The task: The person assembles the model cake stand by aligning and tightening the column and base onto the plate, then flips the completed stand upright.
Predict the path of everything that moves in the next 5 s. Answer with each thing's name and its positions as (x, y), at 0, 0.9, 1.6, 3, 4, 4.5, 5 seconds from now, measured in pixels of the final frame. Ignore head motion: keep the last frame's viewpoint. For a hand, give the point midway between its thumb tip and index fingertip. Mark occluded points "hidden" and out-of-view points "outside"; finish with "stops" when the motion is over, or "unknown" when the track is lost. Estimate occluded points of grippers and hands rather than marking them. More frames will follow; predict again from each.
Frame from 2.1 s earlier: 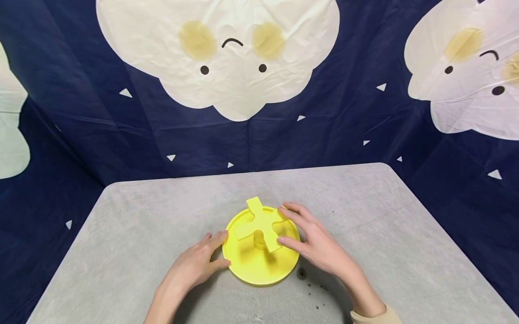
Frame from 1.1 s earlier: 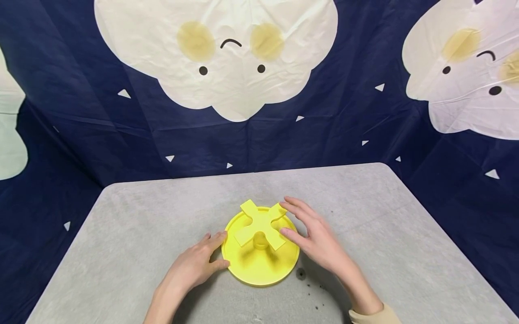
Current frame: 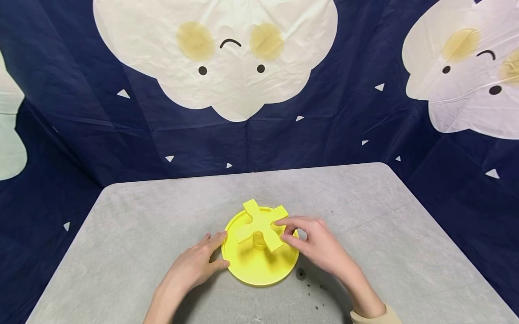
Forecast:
right hand: (272, 232) (269, 226) (269, 225) (250, 237) (273, 227) (278, 225) (278, 229)

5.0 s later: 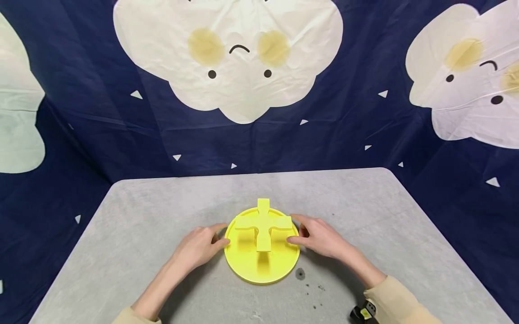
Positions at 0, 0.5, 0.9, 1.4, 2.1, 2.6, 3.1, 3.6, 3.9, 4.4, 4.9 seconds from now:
yellow cross-shaped base: (264, 222) (264, 222) (264, 222) (263, 214) (267, 207) (273, 244) stops
yellow round plate with column: (262, 246) (262, 246) (263, 246) (262, 241) (266, 219) (268, 203) (268, 201) (268, 203) (268, 205) (268, 207) (268, 210)
left hand: (221, 234) (223, 235) (222, 234) (220, 229) (219, 212) stops
right hand: (280, 229) (283, 230) (286, 230) (288, 224) (292, 206) stops

